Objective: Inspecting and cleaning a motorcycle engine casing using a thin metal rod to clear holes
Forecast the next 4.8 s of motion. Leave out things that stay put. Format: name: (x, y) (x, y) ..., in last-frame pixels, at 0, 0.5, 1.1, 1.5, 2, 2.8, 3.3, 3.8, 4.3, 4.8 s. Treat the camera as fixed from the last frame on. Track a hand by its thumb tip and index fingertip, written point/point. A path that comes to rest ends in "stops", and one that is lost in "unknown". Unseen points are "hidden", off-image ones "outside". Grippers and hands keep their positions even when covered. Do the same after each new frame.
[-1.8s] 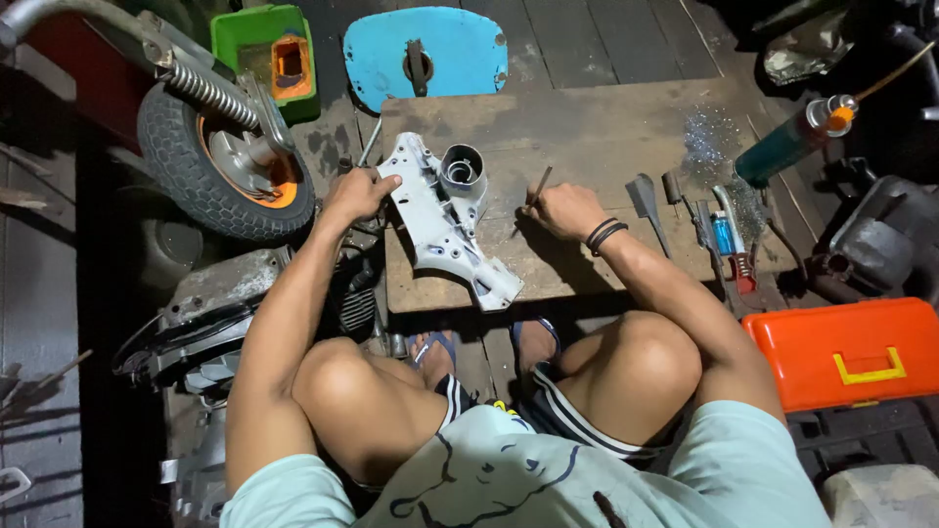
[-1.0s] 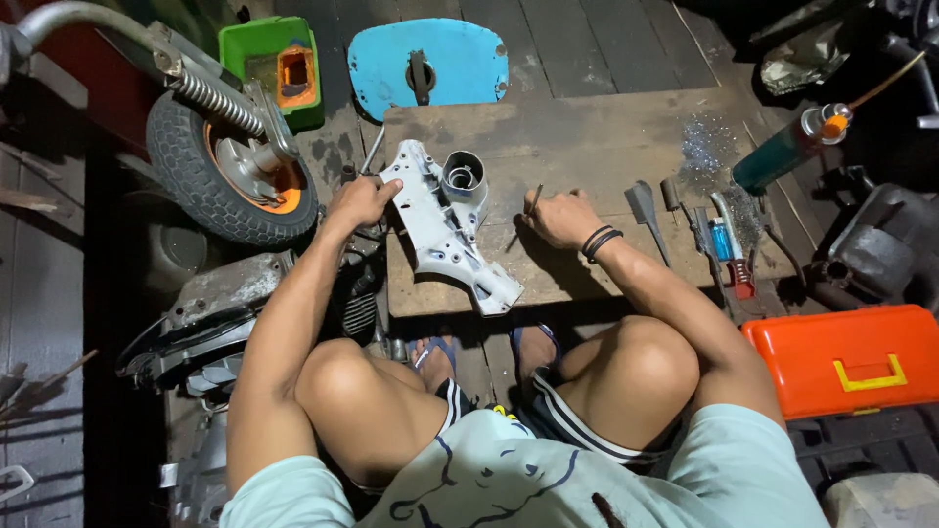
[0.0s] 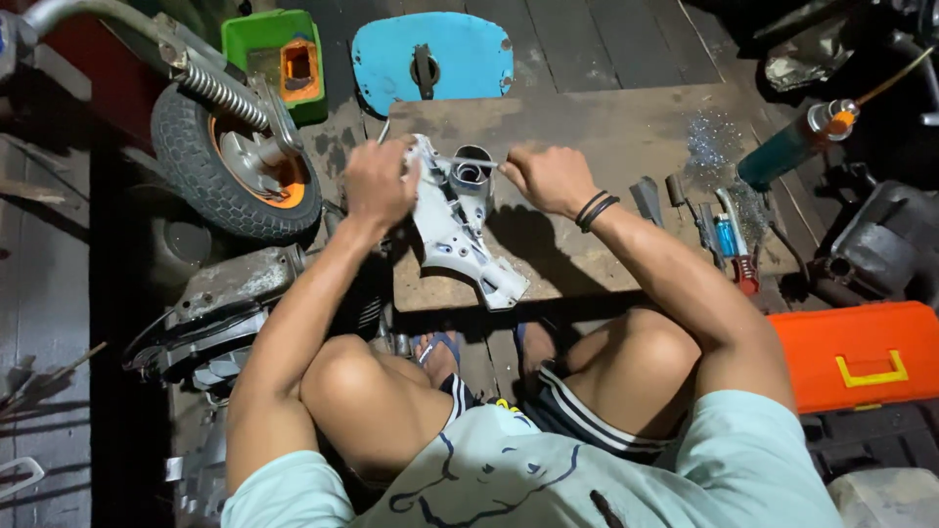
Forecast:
thin metal rod: (499, 166) (493, 175) (493, 167) (536, 174) (491, 167) (494, 159) (495, 161) (497, 166) (495, 165) (478, 153)
left hand: (419, 163)/(410, 150) (460, 178)/(456, 168) (451, 172)/(447, 165) (470, 181)/(461, 177) (434, 171)/(426, 165) (432, 164)/(430, 156) (434, 167)/(434, 161) (436, 162)/(430, 167) (432, 160)/(425, 166) (416, 145)/(418, 162)
right hand: (505, 168)/(519, 168) (517, 173)/(533, 176) (523, 174)/(536, 168) (490, 186)/(505, 176) (531, 174)/(548, 169) (554, 164)/(562, 158) (553, 165)/(563, 160) (552, 174)/(564, 167) (556, 169)/(568, 170) (568, 156)/(571, 148)

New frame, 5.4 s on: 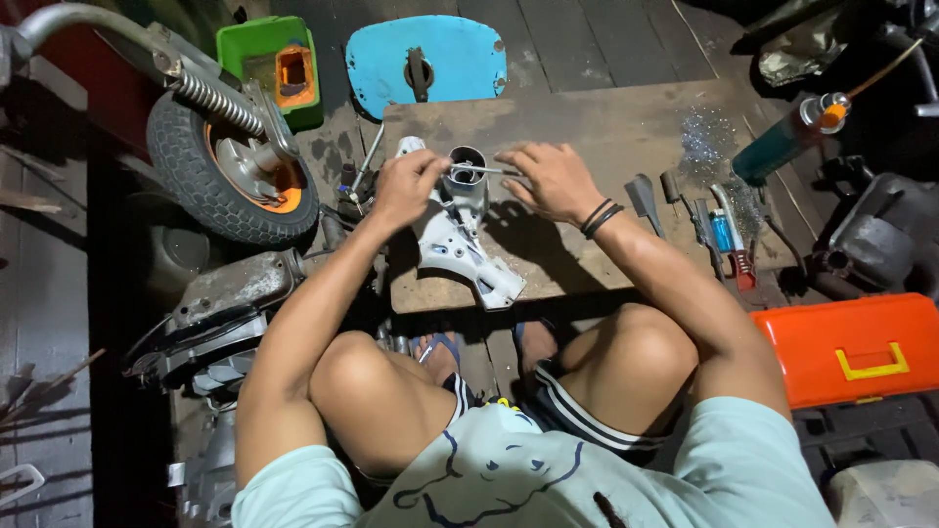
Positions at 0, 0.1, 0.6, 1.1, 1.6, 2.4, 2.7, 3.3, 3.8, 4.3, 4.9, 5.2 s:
thin metal rod: (472, 167) (471, 172) (479, 157) (495, 164) (504, 179) (501, 165) (510, 151) (509, 157) (510, 158) stops
left hand: (448, 161)/(445, 172) (459, 166)/(454, 176) (427, 149)/(428, 158) (448, 171)/(438, 159) (472, 189)/(470, 179) (448, 174)/(443, 168) (433, 162)/(429, 160) (428, 170)/(442, 136) (412, 159)/(417, 106) (478, 189)/(481, 144) (425, 169)/(425, 164) (422, 156)/(433, 110)
right hand: (505, 180)/(500, 157) (492, 185)/(491, 171) (523, 161)/(529, 164) (522, 166)/(535, 170) (494, 181)/(508, 179) (543, 165)/(554, 163) (557, 155)/(567, 157) (553, 160)/(564, 160) (554, 160)/(565, 160) (529, 167)/(542, 167) (556, 162)/(563, 163) (549, 165)/(559, 164)

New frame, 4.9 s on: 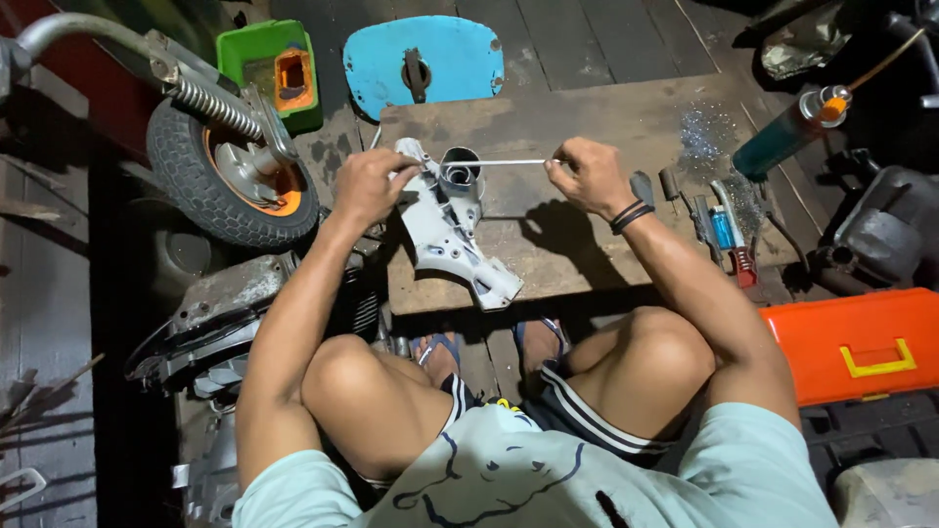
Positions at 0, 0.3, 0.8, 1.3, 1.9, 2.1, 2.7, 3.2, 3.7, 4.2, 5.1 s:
left hand: (417, 172)/(417, 167) (413, 159)/(421, 113) (411, 148)/(415, 112) (431, 172)/(433, 139) (448, 186)/(451, 173) (447, 185)/(449, 173) (440, 179)/(438, 170) (438, 177)/(431, 174) (443, 179)/(429, 178) (442, 179)/(434, 176) (451, 181)/(447, 177)
right hand: (549, 163)/(556, 163) (542, 166)/(552, 164) (542, 166)/(554, 165) (541, 166)/(550, 167) (535, 168)/(547, 169) (536, 170)/(546, 169) (538, 166)/(547, 166) (535, 171)/(548, 166) (531, 175)/(545, 162) (530, 176)/(545, 166) (522, 180)/(535, 169)

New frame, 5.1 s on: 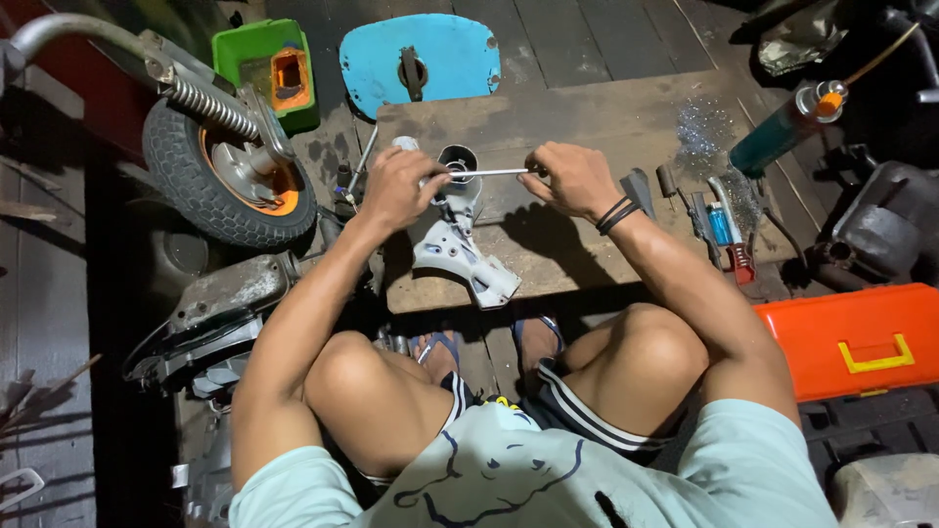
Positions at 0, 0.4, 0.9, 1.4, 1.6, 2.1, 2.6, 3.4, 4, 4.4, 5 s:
thin metal rod: (493, 172) (532, 178) (534, 180) (535, 181) (533, 182) (493, 175) stops
left hand: (449, 178)/(445, 174) (467, 190)/(464, 185) (469, 194)/(466, 187) (472, 197)/(467, 186) (469, 196)/(466, 187) (447, 180)/(443, 177) stops
right hand: (520, 177)/(533, 165) (491, 189)/(505, 181) (494, 191)/(509, 182) (494, 191)/(509, 184) (495, 191)/(509, 185) (521, 178)/(536, 171) stops

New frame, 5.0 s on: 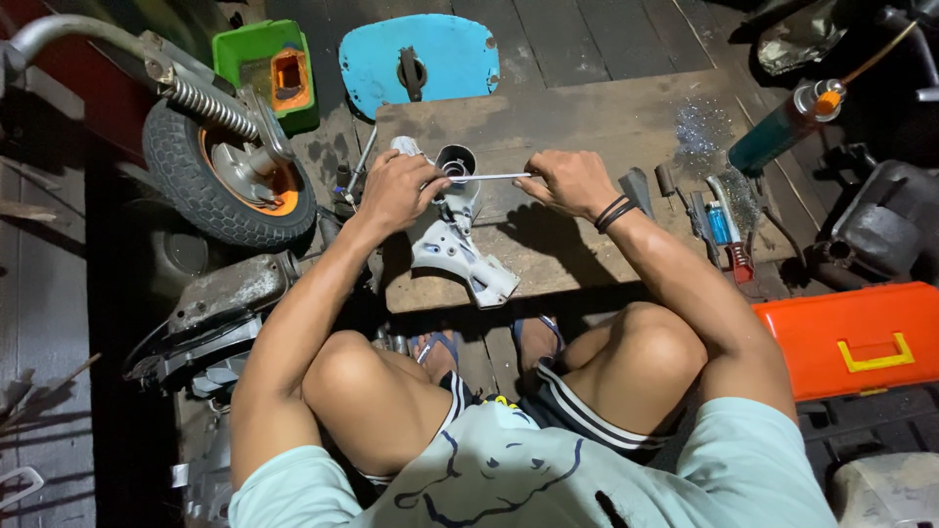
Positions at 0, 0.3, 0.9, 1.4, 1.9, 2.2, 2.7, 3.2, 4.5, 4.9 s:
thin metal rod: (493, 176) (490, 168) (493, 178) (484, 170) (486, 162) (491, 154) (520, 140) (546, 170) (503, 161) (513, 162)
left hand: (446, 183)/(441, 180) (434, 175)/(429, 170) (462, 189)/(457, 182) (430, 178)/(425, 173) (425, 172)/(421, 167) (422, 169)/(418, 164) (464, 196)/(453, 188) (427, 161)/(421, 165) (415, 196)/(393, 166) (389, 208)/(403, 186)
right hand: (519, 181)/(534, 174) (533, 173)/(546, 167) (511, 187)/(524, 176) (527, 173)/(537, 169) (547, 164)/(551, 157) (549, 155)/(560, 145) (578, 100)/(563, 96) (574, 105)/(561, 93) (499, 165)/(495, 153) (511, 164)/(501, 150)

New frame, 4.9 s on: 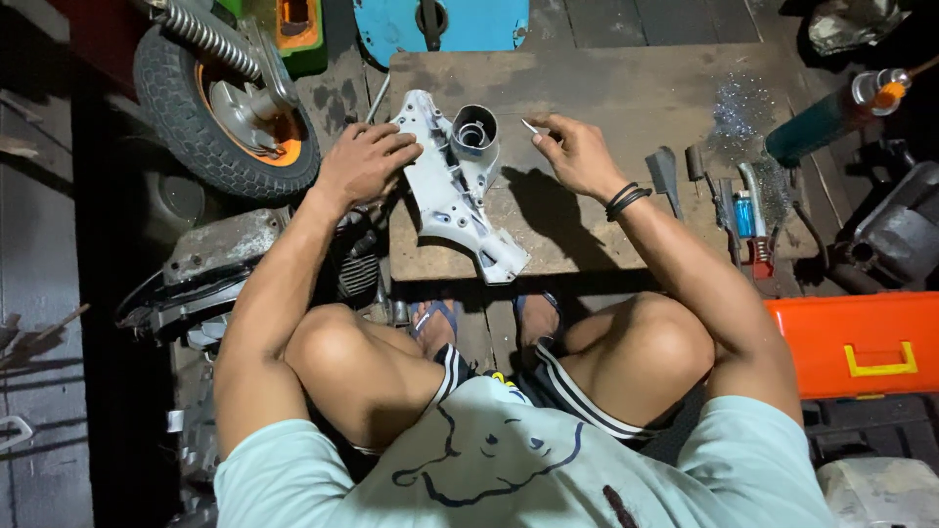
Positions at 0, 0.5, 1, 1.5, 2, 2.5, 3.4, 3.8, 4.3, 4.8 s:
left hand: (399, 172)/(415, 149) (392, 145)/(410, 114) (408, 174)/(429, 151) (404, 177)/(423, 142) (437, 177)/(443, 159) (414, 142)/(395, 126) (415, 126)/(373, 137) (421, 125)/(390, 136) (426, 119)/(392, 100) (451, 184)/(429, 139)
right hand: (535, 136)/(526, 119) (545, 134)/(534, 118) (540, 134)/(535, 120) (548, 139)/(542, 127) stops

